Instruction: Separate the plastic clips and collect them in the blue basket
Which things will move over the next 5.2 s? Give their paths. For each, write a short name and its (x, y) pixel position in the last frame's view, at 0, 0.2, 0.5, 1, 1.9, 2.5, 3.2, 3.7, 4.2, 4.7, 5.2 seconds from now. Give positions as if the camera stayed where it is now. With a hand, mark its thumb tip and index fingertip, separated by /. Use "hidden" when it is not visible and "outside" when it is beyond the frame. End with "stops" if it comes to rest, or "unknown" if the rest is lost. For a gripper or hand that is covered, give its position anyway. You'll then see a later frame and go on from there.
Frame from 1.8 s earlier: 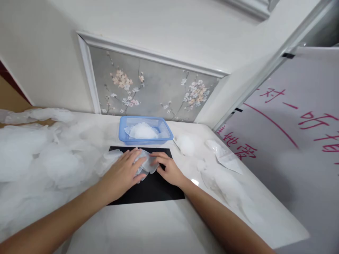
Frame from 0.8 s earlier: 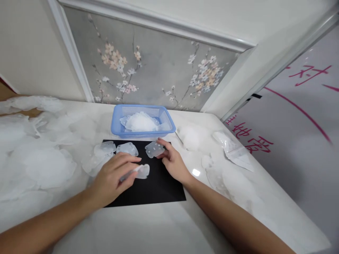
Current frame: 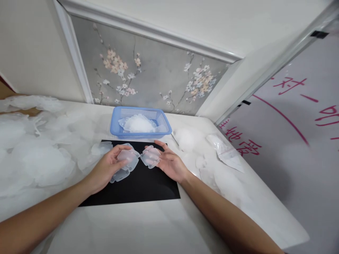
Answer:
translucent plastic clip: (150, 157) (152, 155) (153, 154) (144, 171) (142, 177) (143, 177) (153, 153) (154, 152) (139, 185) (153, 156) (152, 157)
translucent plastic clip: (128, 159) (129, 158) (129, 157) (127, 167) (127, 173) (127, 174) (130, 172) (130, 165) (128, 153) (129, 154) (131, 158)
left hand: (132, 159)/(131, 150) (130, 155)/(130, 147) (128, 153)/(131, 148) (138, 160)/(140, 155) (134, 161)/(131, 164) (134, 163)/(130, 168) (134, 170)/(127, 174) (130, 157)/(135, 155) (126, 151)/(127, 142) (128, 158)/(128, 142) (126, 167)/(133, 146)
right hand: (159, 156)/(155, 142) (163, 158)/(157, 142) (162, 155)/(157, 142) (150, 168)/(147, 158) (144, 174)/(139, 169) (146, 174)/(141, 168) (161, 147)/(157, 144) (168, 141)/(159, 142) (145, 184)/(142, 176) (158, 152)/(157, 147) (160, 158)/(156, 145)

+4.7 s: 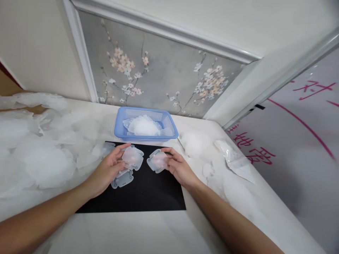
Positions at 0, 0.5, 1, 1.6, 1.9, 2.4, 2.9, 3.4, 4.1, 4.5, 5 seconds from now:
translucent plastic clip: (157, 161) (157, 161) (157, 162) (160, 164) (164, 156) (162, 159) (160, 162) (165, 166) (169, 167) stops
translucent plastic clip: (132, 157) (134, 162) (134, 162) (135, 163) (136, 164) (141, 168) (159, 161) hidden hidden hidden hidden
translucent plastic clip: (128, 153) (128, 153) (128, 153) (128, 153) (128, 153) (128, 153) (128, 155) (138, 168) (154, 160) stops
left hand: (131, 163)/(132, 144) (129, 172)/(138, 149) (129, 171)/(136, 148) (131, 173)/(138, 150) (133, 171)/(140, 156) (138, 174)/(144, 160) (126, 160)/(131, 148) (137, 162)/(138, 152) (136, 164)/(138, 149) (134, 165)/(135, 148) (130, 170)/(135, 149)
right hand: (164, 157)/(162, 151) (165, 163)/(161, 149) (166, 170)/(160, 148) (161, 160)/(160, 161) (168, 154)/(162, 148) (142, 182)/(140, 157) (160, 158)/(165, 161) (153, 167)/(153, 162) (161, 158)/(162, 151) (163, 161)/(160, 150) (162, 158)/(163, 159)

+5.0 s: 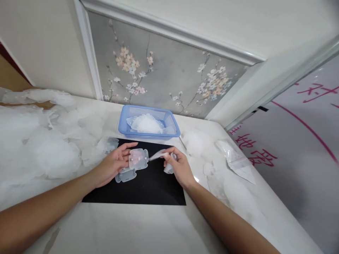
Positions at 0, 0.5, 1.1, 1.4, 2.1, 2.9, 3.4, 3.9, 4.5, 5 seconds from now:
translucent plastic clip: (169, 164) (155, 170) (170, 168) (173, 167) (169, 165) (161, 173) (168, 177) (169, 173) (160, 168) (159, 170)
translucent plastic clip: (138, 159) (139, 161) (157, 156) (157, 154) (165, 159) hidden hidden hidden hidden hidden
translucent plastic clip: hidden hidden (129, 165) (133, 153) (134, 157) (139, 162) (155, 161) (160, 164) hidden hidden
translucent plastic clip: (126, 175) (126, 175) (126, 175) (126, 175) (126, 175) (126, 175) (132, 178) (133, 163) (139, 164) (139, 165)
left hand: (133, 165)/(138, 145) (133, 169)/(141, 146) (133, 169)/(135, 157) (135, 149)/(135, 153) (126, 142)/(136, 144) (129, 142)/(142, 148) (141, 177)/(144, 158) (135, 156)/(133, 163) (132, 148)/(138, 153) (132, 148)/(139, 154)
right hand: (164, 155)/(165, 155) (152, 168)/(145, 156) (163, 152)/(163, 154) (164, 152)/(163, 152) (167, 149)/(170, 158) (152, 170)/(146, 160) (161, 157)/(161, 158) (160, 157)/(168, 160) (154, 168)/(151, 153) (151, 170)/(148, 156)

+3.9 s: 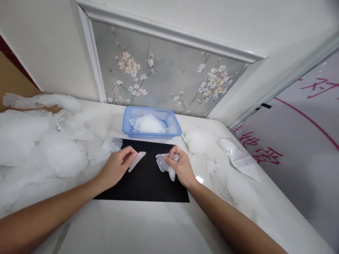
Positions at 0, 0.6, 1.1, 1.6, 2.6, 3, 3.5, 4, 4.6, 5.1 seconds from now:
translucent plastic clip: (172, 170) (163, 166) (162, 167) (164, 167) (171, 133) hidden hidden hidden hidden hidden
translucent plastic clip: (137, 161) (142, 162) (143, 162) (144, 165) hidden hidden hidden hidden hidden hidden
translucent plastic clip: hidden hidden hidden hidden hidden hidden (139, 157) (161, 156) (166, 149) (166, 150)
translucent plastic clip: hidden hidden hidden hidden hidden hidden hidden (129, 156) (142, 157) (141, 159)
left hand: (139, 155)/(136, 162) (135, 147)/(141, 152) (135, 147)/(143, 153) (144, 170)/(147, 149) (150, 234)/outside (123, 170)/(117, 156) (133, 168)/(138, 158) (133, 156)/(132, 150) (140, 147)/(143, 150) (136, 147)/(146, 149)
right hand: (163, 155)/(171, 158) (157, 166)/(154, 152) (154, 168)/(151, 155) (156, 168)/(150, 169) (158, 117)/(162, 124) (131, 124)/(132, 124) (145, 157)/(137, 158) (165, 156)/(165, 149) (172, 151)/(170, 144) (172, 156)/(171, 144)

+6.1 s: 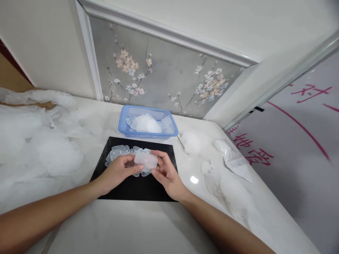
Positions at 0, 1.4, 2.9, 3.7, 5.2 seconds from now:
translucent plastic clip: (148, 160) (162, 165) (171, 159) (172, 160) (175, 166)
translucent plastic clip: (144, 171) (146, 164) (156, 153) (162, 153) (159, 156)
translucent plastic clip: hidden (125, 155) (124, 152) (132, 152) (135, 155)
left hand: (145, 165)/(146, 164) (127, 154)/(128, 146) (124, 157)/(128, 142) (131, 160)/(134, 142) (132, 149)/(130, 155)
right hand: (152, 170)/(151, 153) (151, 167)/(151, 158) (166, 160)/(159, 150) (168, 149)/(169, 147) (165, 153)/(165, 151)

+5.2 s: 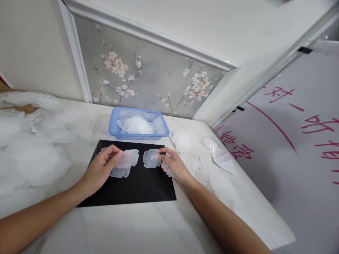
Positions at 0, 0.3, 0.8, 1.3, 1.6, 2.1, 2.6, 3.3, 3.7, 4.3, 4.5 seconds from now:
translucent plastic clip: (168, 167) (167, 166) (168, 167) (156, 192) (153, 175) (165, 174) (166, 169) (162, 174) (161, 173) (163, 173) (152, 180)
translucent plastic clip: (151, 158) (152, 159) (152, 160) (155, 186) hidden hidden hidden hidden hidden hidden hidden
translucent plastic clip: (128, 158) (125, 163) (125, 163) (125, 165) (126, 165) (143, 162) (146, 160) (146, 160) (150, 159) (162, 170) (152, 177)
translucent plastic clip: (105, 151) (105, 151) (105, 151) (105, 151) (105, 151) (110, 157) (114, 161) (123, 156) (126, 159) (128, 162) (128, 165)
left hand: (124, 152)/(123, 158) (123, 150)/(125, 153) (121, 150)/(126, 151) (122, 151)/(126, 152) (122, 150)/(128, 152) (120, 157)/(125, 145) (126, 164)/(120, 164) (114, 142)/(125, 141) (111, 141)/(128, 143) (112, 142)/(130, 146) (112, 143)/(132, 147)
right hand: (158, 154)/(158, 152) (158, 154)/(158, 153) (158, 154)/(157, 154) (145, 193)/(143, 188) (144, 179)/(138, 164) (153, 162)/(149, 157) (157, 160)/(154, 154) (156, 163)/(149, 157) (155, 156)/(159, 163) (155, 158)/(154, 160) (143, 174)/(141, 161)

